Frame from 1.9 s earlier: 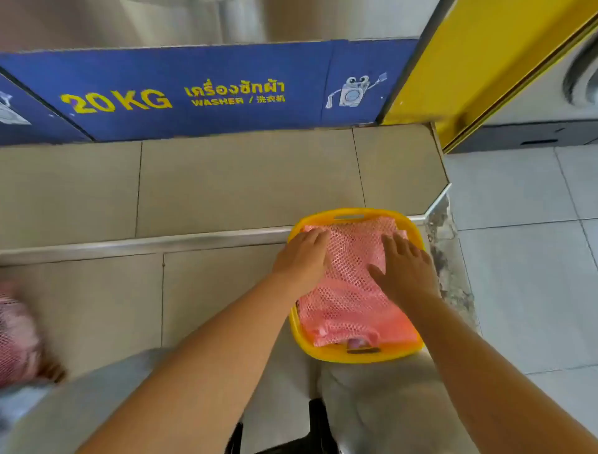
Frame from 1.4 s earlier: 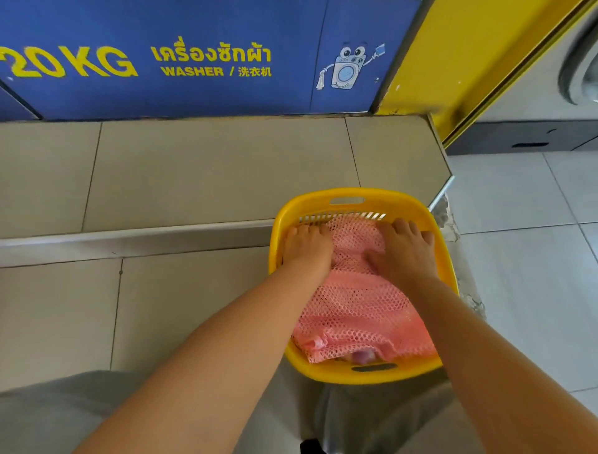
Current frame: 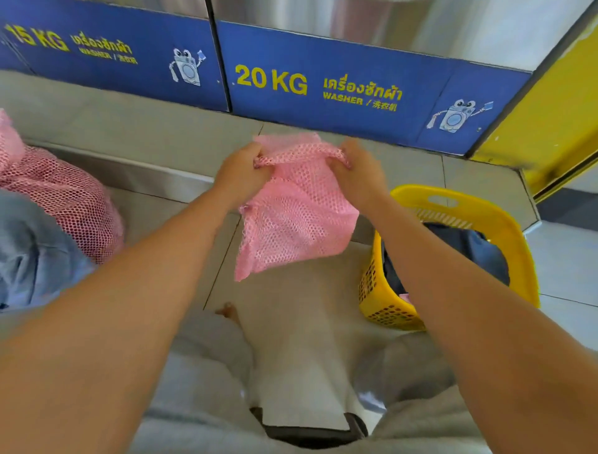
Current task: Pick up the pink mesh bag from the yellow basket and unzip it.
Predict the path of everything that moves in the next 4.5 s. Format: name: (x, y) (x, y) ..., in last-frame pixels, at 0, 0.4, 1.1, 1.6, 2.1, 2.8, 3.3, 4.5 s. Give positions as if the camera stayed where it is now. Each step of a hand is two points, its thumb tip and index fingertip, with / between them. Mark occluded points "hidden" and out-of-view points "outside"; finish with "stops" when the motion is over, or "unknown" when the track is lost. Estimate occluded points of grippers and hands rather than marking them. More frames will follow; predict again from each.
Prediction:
pink mesh laundry bag: (297, 206) (293, 265) (296, 269) (296, 268) (292, 267) (280, 251) (291, 261) (269, 268)
left hand: (274, 163)/(270, 164) (288, 228)/(288, 225) (290, 234)/(292, 231) (282, 226)/(275, 223) (304, 225)/(295, 238) (235, 220)/(218, 210) (285, 224)/(282, 228) (290, 237)/(283, 242)
right hand: (331, 158)/(337, 162) (314, 222)/(310, 222) (299, 247)/(301, 245) (303, 244)/(303, 246) (307, 234)/(305, 240) (330, 222)/(327, 226) (307, 223)/(306, 227) (295, 221)/(285, 244)

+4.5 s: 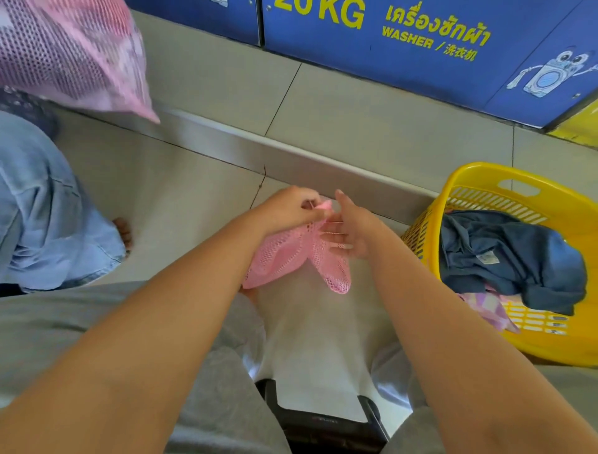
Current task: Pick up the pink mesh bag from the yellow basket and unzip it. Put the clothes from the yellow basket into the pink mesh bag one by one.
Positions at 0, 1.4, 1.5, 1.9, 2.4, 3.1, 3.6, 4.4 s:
pink mesh laundry bag: (301, 248) (312, 236) (307, 234) (316, 222) (313, 222) (401, 191) (405, 215) (439, 224)
left hand: (329, 214)/(319, 219) (300, 174)/(313, 160) (303, 163)/(313, 147) (327, 142)/(339, 122) (307, 140)/(319, 120) (354, 59)/(372, 14) (456, 124)/(473, 87) (504, 126)/(516, 99)
right hand: (335, 194)/(320, 220) (369, 180)/(363, 196) (343, 185)/(349, 203) (342, 222)/(351, 229) (339, 247)/(341, 243) (593, 171)/(585, 170) (471, 231)/(501, 208) (500, 256)/(577, 239)

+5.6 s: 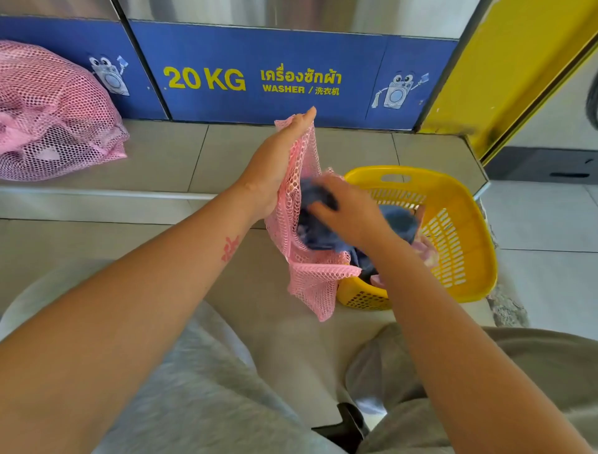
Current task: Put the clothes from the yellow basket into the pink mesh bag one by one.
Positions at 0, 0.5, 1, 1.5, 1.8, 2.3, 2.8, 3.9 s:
pink mesh laundry bag: (299, 234) (295, 230) (292, 228) (291, 225) (289, 225) (291, 226) (295, 226) (301, 222)
slate blue shirt: (341, 227) (337, 226) (336, 206) (329, 219) (325, 221) (332, 221) (333, 229) (339, 237)
purple and white striped towel: (420, 255) (420, 255) (420, 255) (420, 255) (420, 255) (420, 255) (420, 255) (415, 225)
left hand: (319, 117)/(306, 120) (315, 110)/(299, 114) (316, 107)/(296, 111) (313, 109)/(302, 108) (309, 108)/(300, 109) (313, 109)/(300, 109) (322, 112)/(302, 111) (327, 120)/(318, 119)
right hand: (315, 201)/(313, 188) (343, 215)/(372, 213) (333, 151)/(344, 153) (329, 214)/(364, 178) (336, 200)/(343, 194) (356, 180)/(354, 177) (367, 250)/(368, 255) (447, 207)/(458, 181)

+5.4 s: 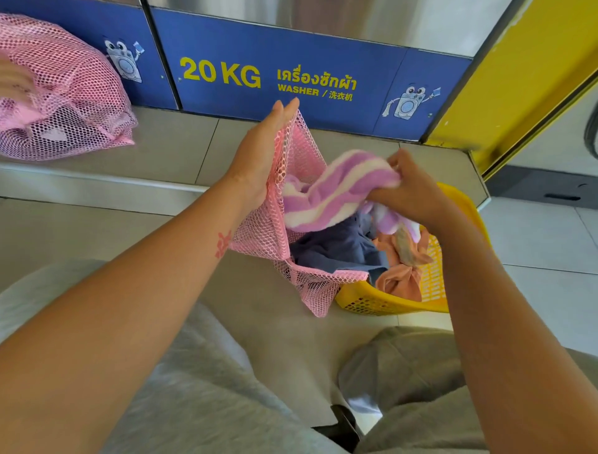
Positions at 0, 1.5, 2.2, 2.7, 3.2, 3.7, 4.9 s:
pink mesh laundry bag: (285, 225) (306, 225) (322, 222) (316, 227) (294, 226) (289, 221) (291, 222)
purple and white striped towel: (341, 192) (318, 236) (318, 236) (318, 236) (318, 236) hidden hidden
peach garment with grey trim: (402, 262) (402, 262) (399, 256) (449, 213) (387, 168) (339, 228) (335, 235)
left hand: (290, 102)/(299, 98) (342, 118)/(337, 116) (361, 124)/(364, 118) (354, 108)/(344, 107) (312, 102)/(304, 103) (295, 96)/(308, 96) (295, 93)/(316, 92)
right hand: (364, 193)/(382, 171) (387, 233)/(407, 224) (413, 250)/(419, 243) (524, 178)/(527, 167) (430, 97)/(422, 93) (338, 205)/(374, 174) (341, 197)/(345, 176)

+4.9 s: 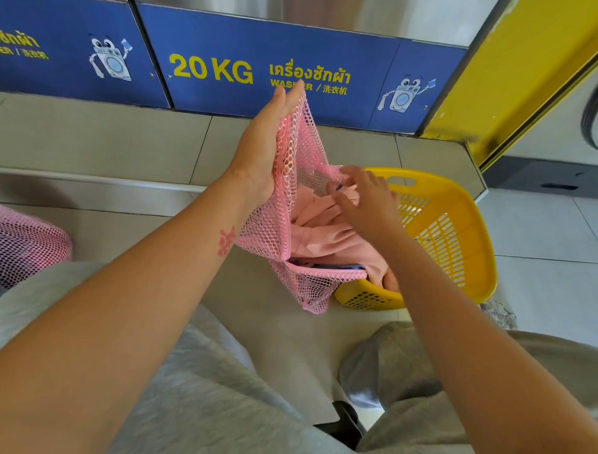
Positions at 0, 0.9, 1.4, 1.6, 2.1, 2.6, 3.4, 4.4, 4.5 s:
pink mesh laundry bag: (286, 220) (288, 217) (276, 220) (280, 219) (282, 218) (286, 219) (285, 218) (309, 216) (313, 215)
slate blue shirt: (336, 267) (336, 267) (336, 267) (336, 267) (336, 267) (341, 233) (338, 225) (363, 224) (363, 224)
peach garment with grey trim: (332, 232) (354, 198) (331, 223) (332, 222) (337, 193) (315, 234) stops
green and white striped towel: (397, 275) (397, 275) (397, 275) (397, 275) (397, 275) (397, 275) (397, 275) (397, 275) (409, 267)
left hand: (286, 88)/(308, 86) (288, 90)/(310, 89) (287, 87)/(286, 90) (282, 87)/(304, 85) (292, 86)/(311, 85) (292, 82)/(312, 85) (283, 85)/(308, 84) (324, 98)/(341, 96) (336, 102)/(349, 100)
right hand: (337, 193)/(340, 171) (400, 111)/(404, 122) (337, 196)/(369, 163) (347, 214)/(363, 210) (370, 146)/(361, 136) (334, 211)/(354, 181) (367, 207)/(366, 218) (404, 254)/(408, 255) (396, 261)/(412, 249)

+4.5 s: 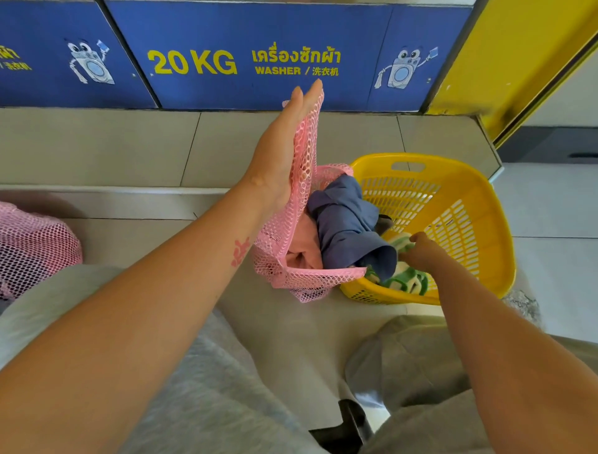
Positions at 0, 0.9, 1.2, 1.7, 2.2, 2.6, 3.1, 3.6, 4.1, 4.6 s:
pink mesh laundry bag: (292, 218) (314, 205) (311, 209) (281, 219) (250, 220) (259, 214) (302, 220) (334, 217) (333, 208) (313, 210)
green and white striped towel: (402, 270) (400, 245) (414, 227) (389, 83) (265, 219) (282, 228) (314, 239) stops
green, black and grey sock: (384, 224) (384, 224) (384, 224) (384, 224) (384, 224) (384, 224) (384, 224) (382, 226) (402, 206) (429, 181)
left hand: (304, 91)/(324, 86) (338, 102)/(350, 101) (340, 98)/(351, 98) (282, 82)/(274, 86) (219, 81)/(242, 77) (238, 79)/(273, 82) (320, 101)/(330, 102) (373, 125)/(378, 124) (359, 120)/(363, 122) (331, 98)/(345, 97)
right hand: (398, 255)/(416, 240) (388, 265)/(391, 246) (409, 221)/(417, 206) (429, 66)/(466, 20) (297, 222)/(285, 190) (289, 227)/(278, 203) (383, 193)/(389, 169) (374, 238)/(385, 215) (364, 238)/(369, 235) (439, 189)/(441, 177)

